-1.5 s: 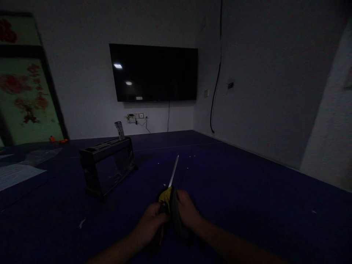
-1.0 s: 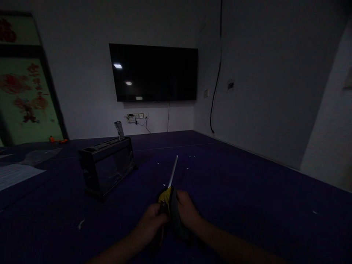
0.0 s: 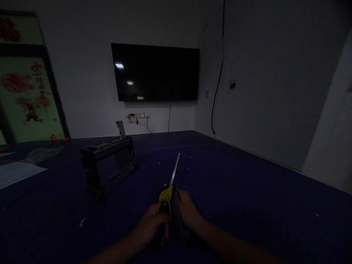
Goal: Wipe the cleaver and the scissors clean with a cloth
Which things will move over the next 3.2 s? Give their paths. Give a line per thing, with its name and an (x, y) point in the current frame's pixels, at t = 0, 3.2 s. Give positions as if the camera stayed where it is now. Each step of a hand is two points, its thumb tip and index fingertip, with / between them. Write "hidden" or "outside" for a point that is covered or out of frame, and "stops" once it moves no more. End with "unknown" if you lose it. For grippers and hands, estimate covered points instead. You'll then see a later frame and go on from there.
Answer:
left hand: (172, 217)/(173, 216) (174, 223)/(168, 229)
right hand: (169, 195)/(163, 200) (172, 190)/(168, 192)

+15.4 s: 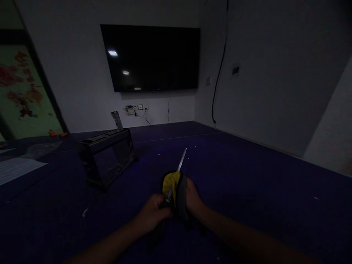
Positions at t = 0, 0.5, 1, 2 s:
right hand: (173, 179)/(169, 181) (180, 173)/(177, 174) (177, 175)/(172, 176) (176, 175)/(173, 178)

